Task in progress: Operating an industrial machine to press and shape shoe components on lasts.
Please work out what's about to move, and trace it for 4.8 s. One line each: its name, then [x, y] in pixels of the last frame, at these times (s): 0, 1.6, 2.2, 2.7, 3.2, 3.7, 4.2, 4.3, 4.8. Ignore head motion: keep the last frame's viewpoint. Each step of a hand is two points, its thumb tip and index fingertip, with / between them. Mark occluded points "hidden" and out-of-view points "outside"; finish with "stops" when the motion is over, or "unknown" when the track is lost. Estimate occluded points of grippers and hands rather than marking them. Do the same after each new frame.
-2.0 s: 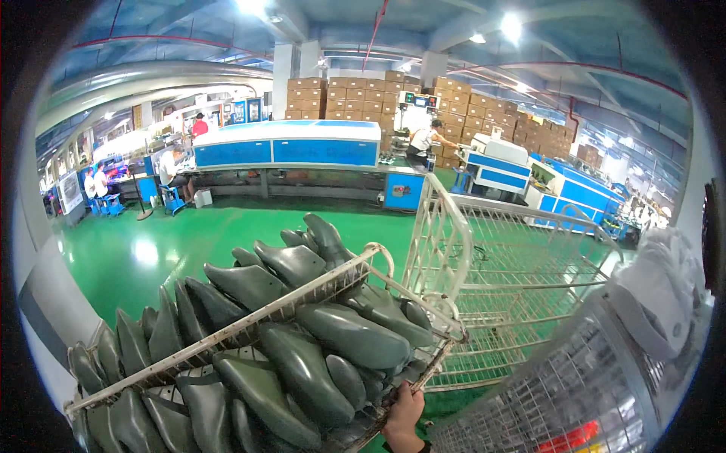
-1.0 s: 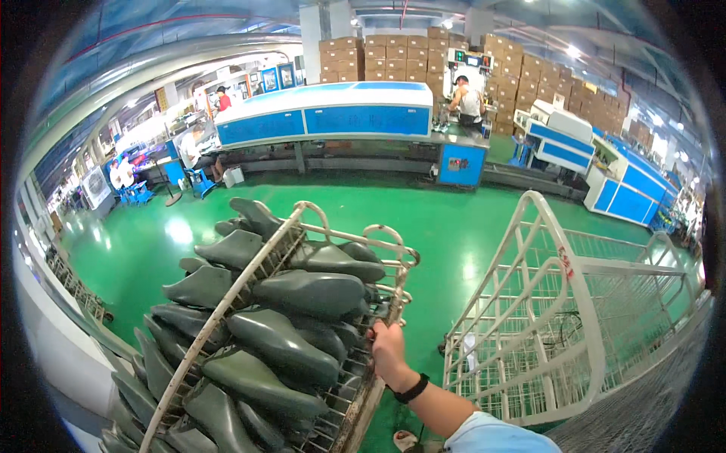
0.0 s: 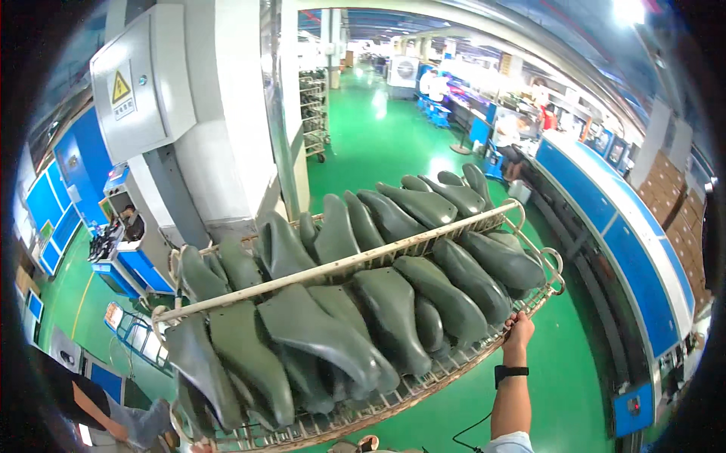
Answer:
wire cart loaded with green shoe lasts: [352, 311] [368, 351] stops
left hand: [194, 449]/[199, 441] outside [510, 414]/[509, 413] [513, 424]/[513, 423] outside outside outside outside unknown
right hand: [522, 311]/[519, 314] [380, 313]/[372, 305] [398, 420]/[395, 422] [428, 437]/[424, 437] outside outside unknown

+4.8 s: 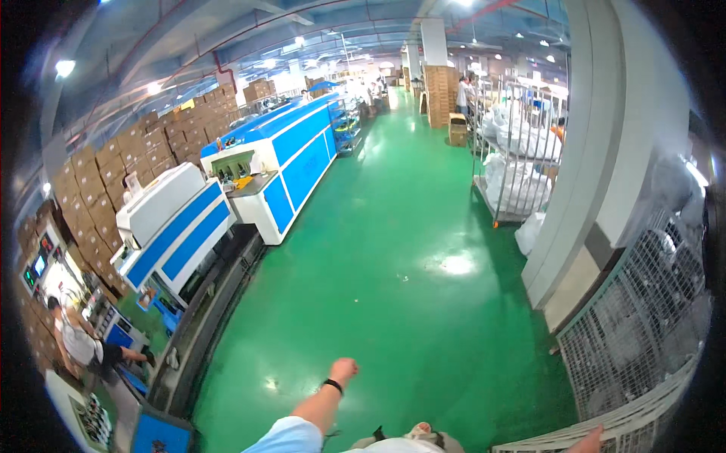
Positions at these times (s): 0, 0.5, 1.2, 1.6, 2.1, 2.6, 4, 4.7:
empty white wire cart: [601, 436] outside outside hidden hidden hidden hidden hidden
left hand: [351, 367]/[351, 368] [414, 362]/[414, 366] [584, 341]/[591, 342] [680, 342]/[682, 348] unknown
right hand: [596, 427]/[592, 434] [583, 452]/outside outside outside outside unknown

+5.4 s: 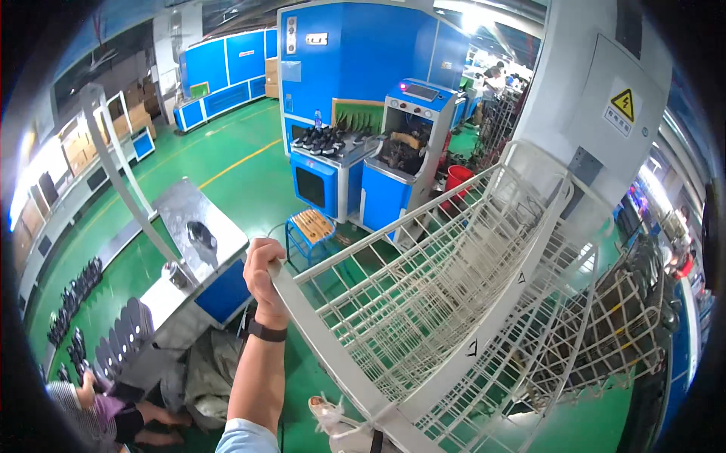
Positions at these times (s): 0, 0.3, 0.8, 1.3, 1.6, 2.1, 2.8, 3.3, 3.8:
empty white wire cart: [459, 311] [432, 282] [359, 225] [333, 196] [382, 201] [435, 210] [452, 193] [426, 115] [426, 115]
left hand: [262, 272]/[284, 255] [252, 232]/[274, 228] [276, 257]/[286, 247] [232, 271]/[252, 285] [281, 264]/[285, 274] [316, 233]/[317, 243] [345, 193]/[341, 199] [364, 180]/[361, 184] [353, 156]/[351, 162]
right hand: [455, 440]/[459, 440] [425, 431]/[431, 432] outside [376, 408]/[384, 413] [358, 374]/[365, 379] [360, 303]/[366, 310] [386, 265]/[389, 273] [468, 172]/[474, 176] [493, 201]/[507, 204]

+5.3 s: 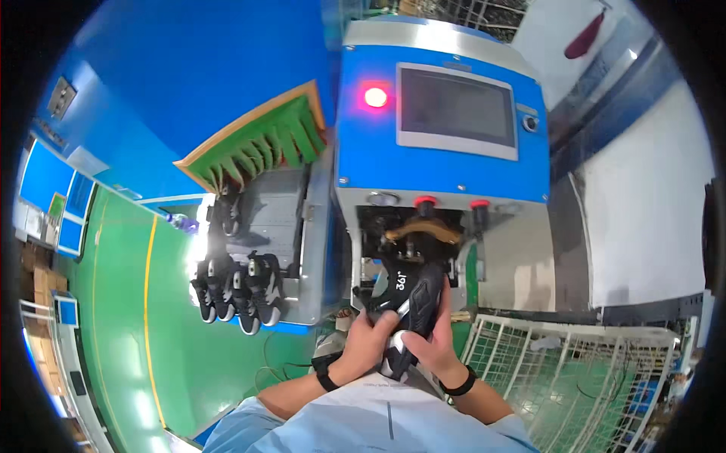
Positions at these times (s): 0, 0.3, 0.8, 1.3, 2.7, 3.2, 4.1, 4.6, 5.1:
black sneaker with white trim: [408, 315] [443, 339] [441, 288] [435, 269] [375, 338] [386, 349] [302, 290] stops
black sneaker with white trim: [230, 207] [230, 207] [230, 207] [230, 207] [230, 207] [230, 207] [230, 207] [235, 196] [328, 274]
green shoe last: hidden [421, 308] hidden hidden [614, 371] hidden hidden hidden hidden
green shoe last: hidden hidden hidden hidden hidden hidden hidden [236, 196] [318, 274]
left hand: [394, 313]/[388, 307] [416, 327]/[410, 335] [382, 315]/[381, 323] [361, 309]/[361, 312] [380, 328]/[371, 328] [374, 340]/[375, 334] [277, 280]/[280, 289] [244, 207]/[230, 206] [338, 322]/[326, 259]
right hand: [408, 338]/[441, 276] [456, 328]/[452, 300] [430, 281]/[450, 240] [420, 270]/[441, 237] [599, 397]/[617, 377] unknown

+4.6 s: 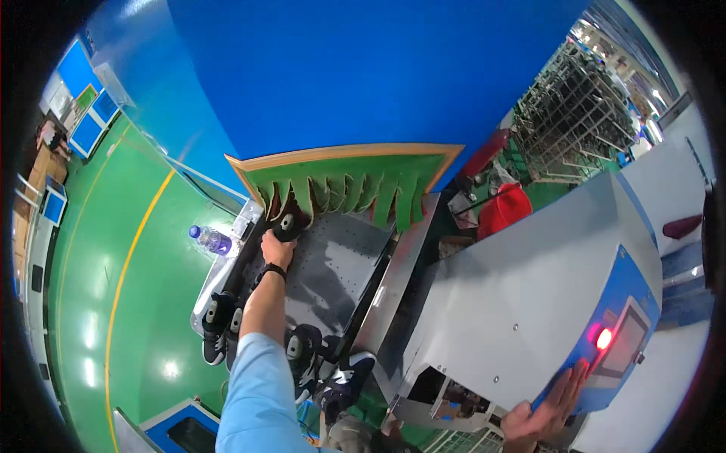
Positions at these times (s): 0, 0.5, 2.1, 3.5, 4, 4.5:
black sneaker with white trim: [288, 224] outside [487, 416] outside outside [359, 421]
green shoe last: [287, 222] [422, 444] hidden hidden hidden hidden
left hand: [293, 240]/[275, 230] outside/[433, 427] [432, 421]/[428, 426] outside/[411, 445] outside/[392, 442] [339, 425]/[334, 414]
right hand: [529, 400]/[573, 367] outside/[474, 423] [481, 407]/[513, 390] unknown

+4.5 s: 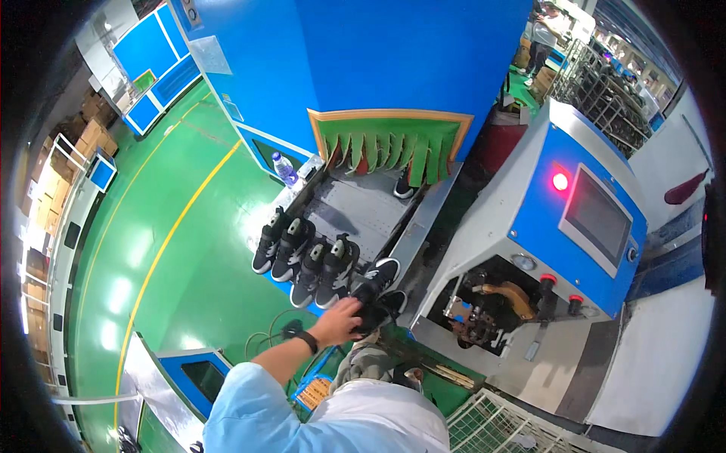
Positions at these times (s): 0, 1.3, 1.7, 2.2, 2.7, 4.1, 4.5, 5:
black sneaker with white trim: [375, 280] outside [161, 448] hidden hidden hidden hidden hidden
black sneaker with white trim: [380, 311] outside outside hidden hidden hidden hidden hidden
black sneaker with white trim: [337, 272] [337, 272] [337, 272] [343, 266] [431, 323] [496, 342] [496, 330] [494, 334]
green shoe last: hidden hidden hidden [351, 252] [409, 297] hidden hidden hidden
left hand: [360, 336]/[357, 323] outside [290, 335]/[282, 321] [353, 274]/[335, 258] [418, 350]/[414, 306] [438, 358]/[430, 357] [422, 345]/[414, 345] [454, 357]/[445, 361]
right hand: outside [467, 367]/[466, 353] [533, 266]/[541, 244] [505, 229]/[517, 215] [420, 344]/[471, 295] [490, 337]/[516, 307] [488, 325]/[522, 305] [471, 355]/[507, 339]

